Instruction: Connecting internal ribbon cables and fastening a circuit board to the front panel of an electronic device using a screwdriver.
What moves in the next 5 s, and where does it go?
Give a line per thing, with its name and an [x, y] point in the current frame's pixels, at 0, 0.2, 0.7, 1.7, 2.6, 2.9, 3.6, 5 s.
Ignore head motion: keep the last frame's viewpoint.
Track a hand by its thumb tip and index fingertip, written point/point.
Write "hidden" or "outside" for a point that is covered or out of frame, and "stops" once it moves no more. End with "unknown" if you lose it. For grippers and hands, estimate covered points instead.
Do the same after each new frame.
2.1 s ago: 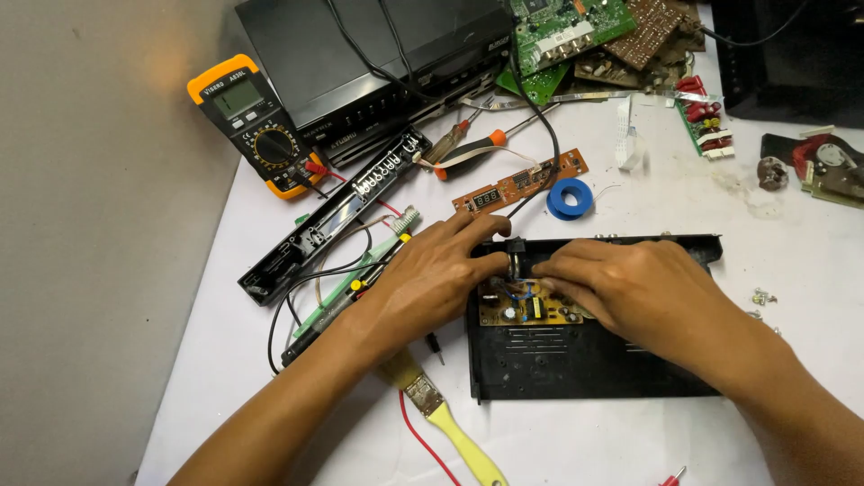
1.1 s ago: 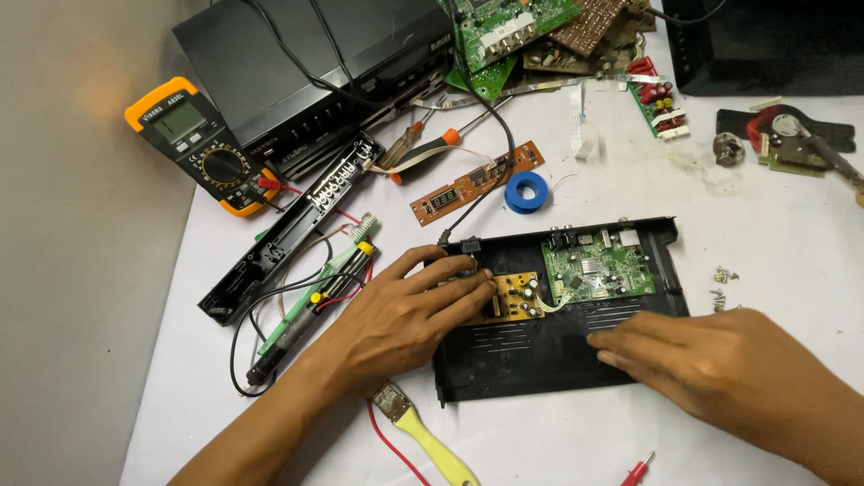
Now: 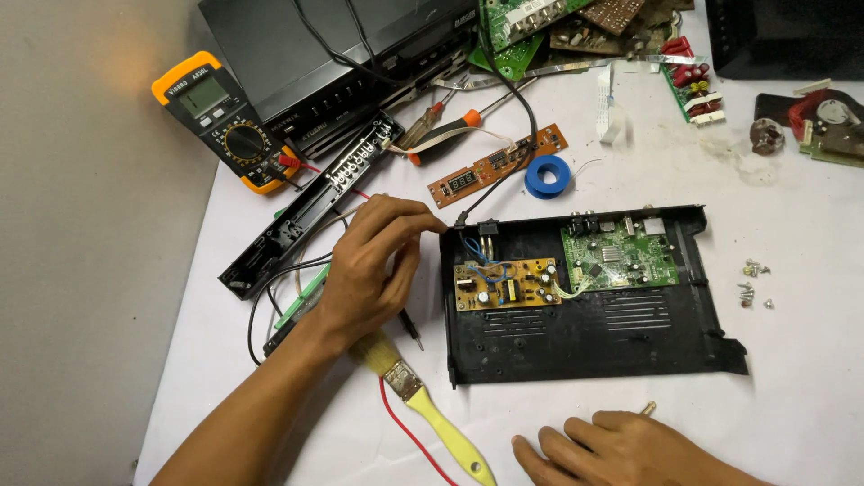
long display circuit board with ribbon cable: [497, 166] [497, 166] [497, 166] [497, 166] [497, 166] [497, 166] [497, 166] [478, 167]
left hand: [407, 230]/[437, 228] [406, 231]/[426, 227] [403, 239]/[415, 231] [429, 243]/[441, 235] [417, 232]/[428, 223] [415, 231]/[425, 218] [407, 208]/[406, 185] [380, 205]/[371, 171]
right hand: [545, 458]/[522, 442] [541, 465]/[519, 442] [549, 448]/[522, 441] [534, 462]/[566, 457] [520, 447]/[570, 455] [568, 444]/[520, 432] [536, 434]/[516, 425] [612, 413]/[581, 355]

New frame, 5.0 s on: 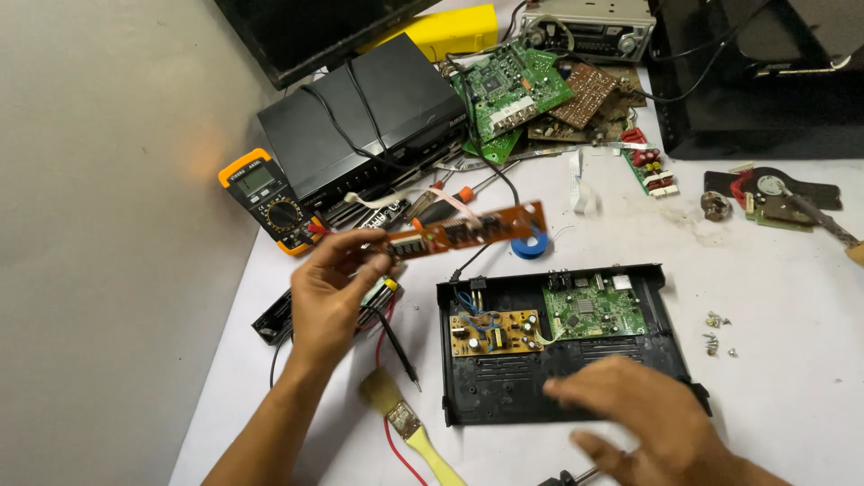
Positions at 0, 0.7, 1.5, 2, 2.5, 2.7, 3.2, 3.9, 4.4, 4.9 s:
long display circuit board with ribbon cable: [464, 232] [552, 290] [574, 266] [568, 289] [608, 391] [611, 392] [567, 374] [565, 356] [562, 354] [554, 357]
black plastic front panel: [286, 315] [356, 245] [331, 244] [358, 255] [468, 327] [495, 345] [529, 361] [538, 362] [533, 363] [529, 365]
left hand: [388, 262]/[381, 236] [352, 247]/[348, 226] [320, 253]/[320, 245] [352, 253]/[349, 252] [456, 326]/[452, 323] [478, 346]/[475, 340] [507, 383]/[512, 360] [535, 417]/[519, 371] [529, 416]/[516, 370] [532, 434]/[519, 369]
right hand: [577, 438]/[552, 388] [622, 322]/[571, 288] [629, 312]/[595, 269] [630, 314]/[584, 292] [647, 318]/[618, 294] [643, 303]/[626, 279] [627, 309]/[607, 273] [614, 312]/[613, 285] [612, 313]/[619, 279] [616, 304]/[613, 284]

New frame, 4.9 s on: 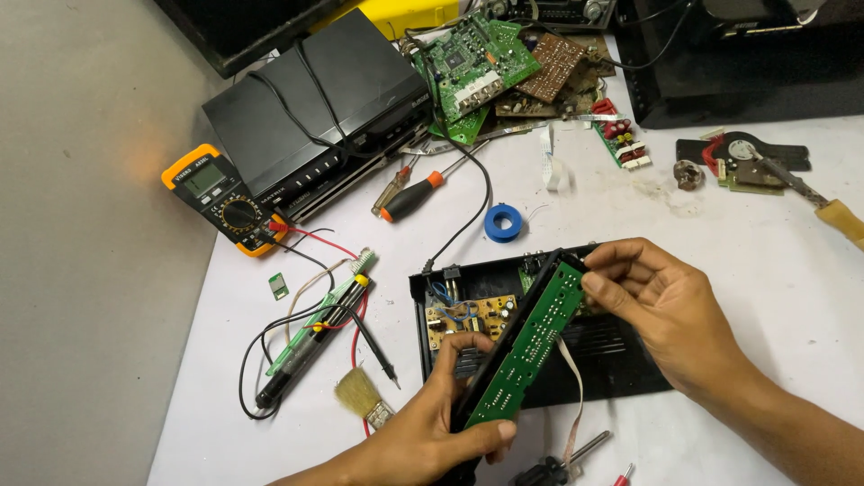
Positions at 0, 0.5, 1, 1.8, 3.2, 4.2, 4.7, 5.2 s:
black plastic front panel: [504, 356] [495, 350] [498, 350] [496, 352] [505, 355] [515, 361] stops
left hand: [510, 427]/[494, 360] [508, 411]/[485, 349] [509, 403]/[484, 347] [517, 415]/[487, 349] [526, 421]/[496, 351] [509, 400]/[500, 357] [516, 412]/[506, 365] [509, 401]/[506, 355]
right hand: [589, 286]/[586, 265] [553, 341]/[551, 344] [544, 333]/[560, 375] [543, 328]/[576, 373] [543, 325]/[547, 372] [548, 332]/[537, 300] [569, 288]/[550, 272] [565, 297]/[543, 257]

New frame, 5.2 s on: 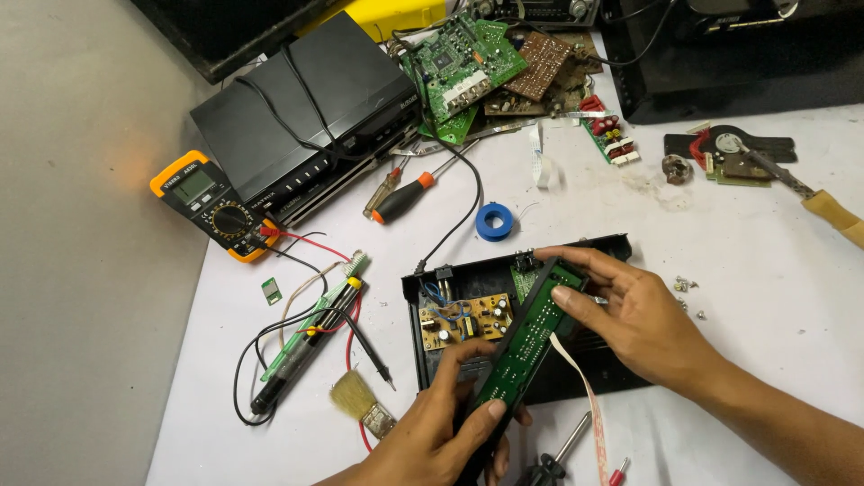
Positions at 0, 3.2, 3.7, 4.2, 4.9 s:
long display circuit board with ribbon cable: [528, 343] [403, 302] [404, 300] [411, 300] [433, 280]
black plastic front panel: [510, 367] [438, 344] [447, 337] [454, 330] [471, 299]
left hand: [503, 400]/[499, 355] [407, 303]/[397, 300] [409, 301]/[399, 277] [419, 303]/[401, 277] [446, 282]/[416, 253]

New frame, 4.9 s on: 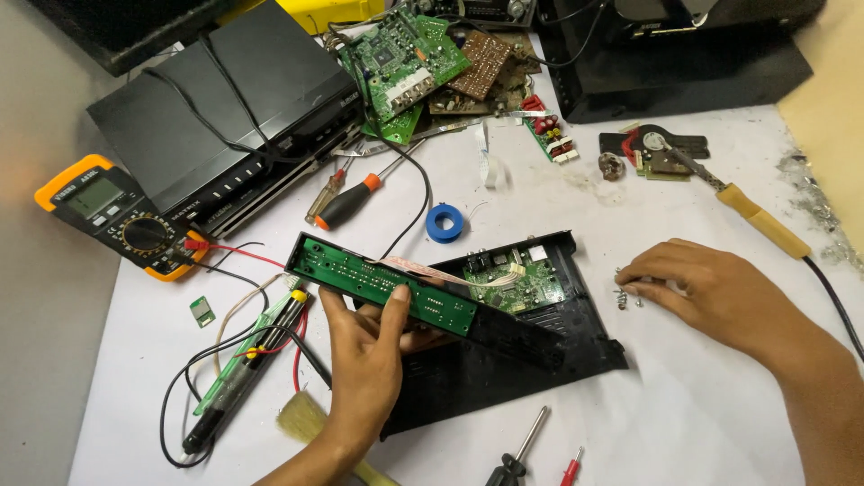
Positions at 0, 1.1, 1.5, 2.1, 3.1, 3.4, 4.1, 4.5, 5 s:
long display circuit board with ribbon cable: [386, 286] [363, 307] [361, 306] [364, 306] [375, 309] [382, 316] stops
black plastic front panel: [427, 302] [408, 312] [402, 314] [405, 316] [421, 324] [426, 334] stops
small metal screw: hidden hidden hidden [621, 307] [627, 301] [543, 357] hidden hidden hidden
left hand: [400, 287]/[366, 259] [377, 304]/[356, 301] [376, 303]/[360, 303] [379, 304]/[368, 306] [387, 306]/[376, 303] [400, 319]/[380, 313] stops
right hand: [631, 290]/[620, 285] [640, 299]/[626, 288] [641, 300]/[635, 294] [632, 314]/[621, 305] [649, 302]/[628, 290] [557, 370]/[545, 350] [468, 343]/[455, 329] [459, 347]/[467, 335] [474, 347]/[463, 333]

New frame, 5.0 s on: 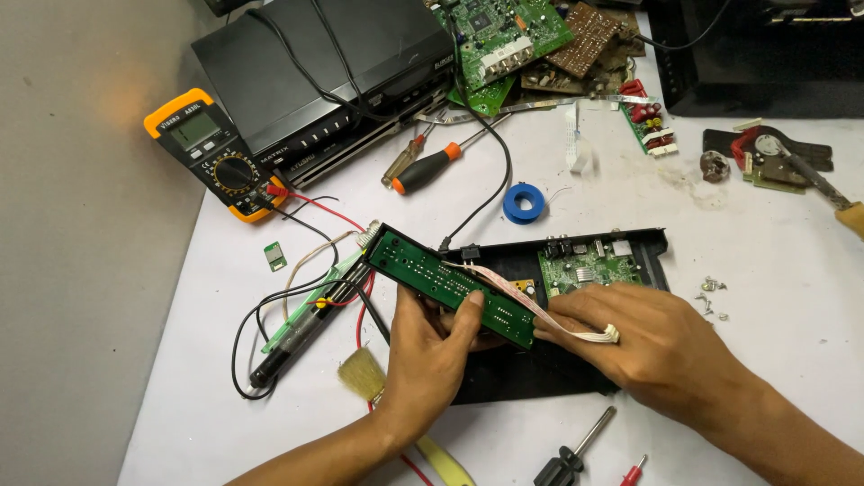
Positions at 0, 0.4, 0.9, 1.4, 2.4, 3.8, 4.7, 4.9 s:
long display circuit board with ribbon cable: [452, 288] [452, 288] [435, 269] [421, 260] [398, 253] [400, 253] [382, 336] hidden
black plastic front panel: [494, 312] [494, 313] [478, 291] [464, 278] [442, 266] [445, 266] [425, 315] [539, 362]
black-handled screwdriver: [575, 454] [575, 454] [575, 454] [600, 434] [566, 267] [593, 267] [601, 402] [590, 416]
left hand: [478, 294]/[454, 291] [477, 293]/[457, 288] [453, 271]/[429, 255] [436, 259]/[415, 255] [419, 255]/[395, 243] [422, 253]/[399, 254] [430, 314]/[386, 299] [481, 418]/[528, 384]
right hand: [551, 335]/[542, 318] [542, 342]/[543, 325] [581, 482]/[565, 446] [601, 462]/[558, 406] [573, 287]/[590, 245] [607, 274]/[615, 235] [594, 289]/[507, 321] [586, 293]/[518, 320]

